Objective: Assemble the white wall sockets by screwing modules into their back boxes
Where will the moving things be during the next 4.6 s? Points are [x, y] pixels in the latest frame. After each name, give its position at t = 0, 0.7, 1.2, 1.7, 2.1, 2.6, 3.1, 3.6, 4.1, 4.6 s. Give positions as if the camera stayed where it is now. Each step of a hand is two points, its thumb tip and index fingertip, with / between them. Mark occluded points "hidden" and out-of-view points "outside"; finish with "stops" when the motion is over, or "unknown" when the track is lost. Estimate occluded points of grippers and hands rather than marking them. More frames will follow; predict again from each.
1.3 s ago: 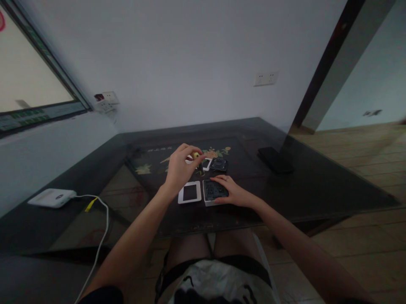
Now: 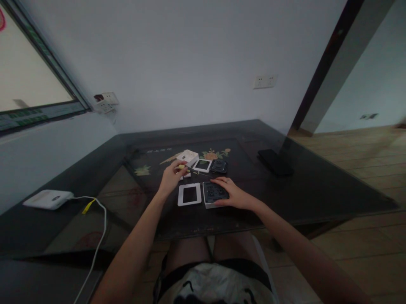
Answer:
yellow and black screwdriver: [190, 171] [193, 180] [182, 180] stops
white switch rocker: [187, 176] [187, 176] [187, 176] [187, 176] [185, 171] [196, 161] [220, 187] [216, 189] stops
left hand: [188, 167]/[187, 164] [195, 180]/[198, 176] [182, 171]/[186, 168] [178, 171]/[181, 169] [178, 171]/[181, 169] [192, 173]/[196, 168] [208, 187]/[212, 183] [209, 190]/[213, 187] stops
right hand: [214, 205]/[210, 181] [214, 204]/[210, 181] [212, 186]/[207, 173] [186, 174]/[187, 167] [186, 178]/[189, 169] [198, 169]/[197, 157] [225, 193]/[219, 179] [220, 196]/[213, 181] [220, 195]/[213, 185] [221, 196]/[213, 186]

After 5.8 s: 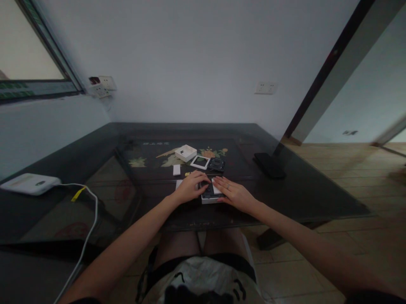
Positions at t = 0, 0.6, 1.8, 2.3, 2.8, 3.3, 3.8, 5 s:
white switch rocker: [176, 170] [176, 170] [176, 170] [176, 170] [176, 170] [176, 170] [176, 170] [189, 166]
left hand: [207, 185]/[211, 184] [205, 182]/[210, 180] [204, 182]/[210, 181] [205, 182]/[210, 181] [204, 183]/[210, 181] [204, 182]/[210, 181] [184, 163]/[187, 161] [191, 174]/[190, 160]
right hand: [218, 199]/[211, 183] [220, 194]/[212, 181] [216, 192]/[212, 181] [216, 191]/[213, 178] [216, 188]/[212, 176] [216, 188]/[212, 178] [220, 196]/[217, 173] [220, 193]/[216, 177]

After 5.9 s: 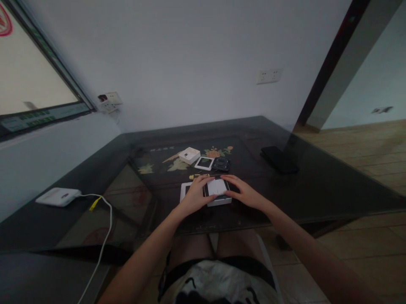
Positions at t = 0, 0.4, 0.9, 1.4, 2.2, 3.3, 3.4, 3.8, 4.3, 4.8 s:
left hand: [216, 196]/[216, 179] [213, 191]/[215, 179] [213, 188]/[216, 179] [213, 187]/[216, 180] [215, 192]/[216, 180] [183, 177]/[187, 173] [180, 176]/[184, 172] [200, 163]/[203, 160] [200, 167]/[203, 162] [197, 162]/[195, 156]

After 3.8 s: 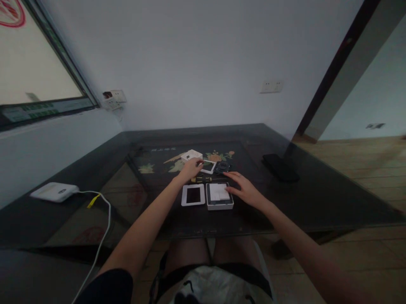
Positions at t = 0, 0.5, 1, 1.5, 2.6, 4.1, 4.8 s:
white square faceplate frame: [207, 166] [207, 166] [205, 162] [212, 160] [219, 191] stops
left hand: [202, 166]/[205, 163] [202, 169]/[205, 165] [199, 165]/[197, 158] [201, 160]/[202, 155] [215, 206]/[215, 181] stops
right hand: [225, 187]/[222, 173] [207, 175]/[205, 161] [205, 171]/[205, 157] [225, 156]/[221, 155] [228, 203]/[223, 182] stops

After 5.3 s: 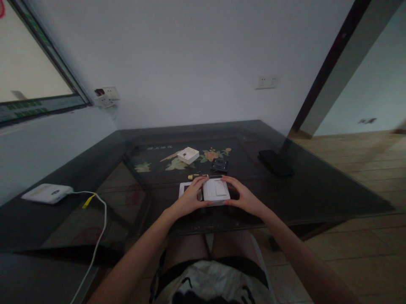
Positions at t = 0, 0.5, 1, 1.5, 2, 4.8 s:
white back box with black module: [216, 193] [216, 193] [216, 193] [216, 193] [216, 193] [242, 154]
white switch rocker: [220, 188] [220, 188] [220, 188] [220, 188] [220, 188] [245, 150]
white switch rocker: [211, 189] [211, 189] [211, 189] [211, 189] [211, 189] [238, 151]
white square faceplate frame: [216, 189] [215, 189] [216, 189] [216, 189] [216, 189] [242, 151]
right hand: [224, 202]/[221, 180] [220, 193]/[217, 180] [221, 192]/[221, 175] [223, 197]/[222, 178] [226, 199]/[226, 178] [253, 149]/[250, 149]

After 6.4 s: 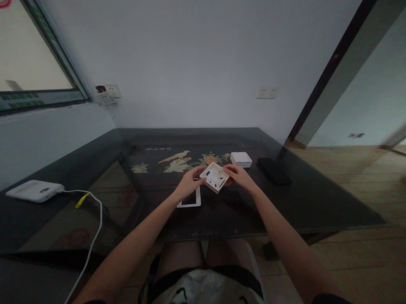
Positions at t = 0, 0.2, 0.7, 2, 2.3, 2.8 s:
empty white back box: [214, 177] [217, 183] [217, 187] [214, 199] stops
left hand: [207, 179]/[208, 169] [208, 183]/[211, 172] [207, 182]/[211, 176] [206, 188]/[211, 185] [203, 181]/[207, 180] [205, 188]/[208, 188]
right hand: [223, 170]/[221, 170] [223, 176]/[219, 172] [225, 182]/[219, 175] [221, 174]/[221, 174] [220, 174]/[217, 163] [218, 175]/[218, 161]

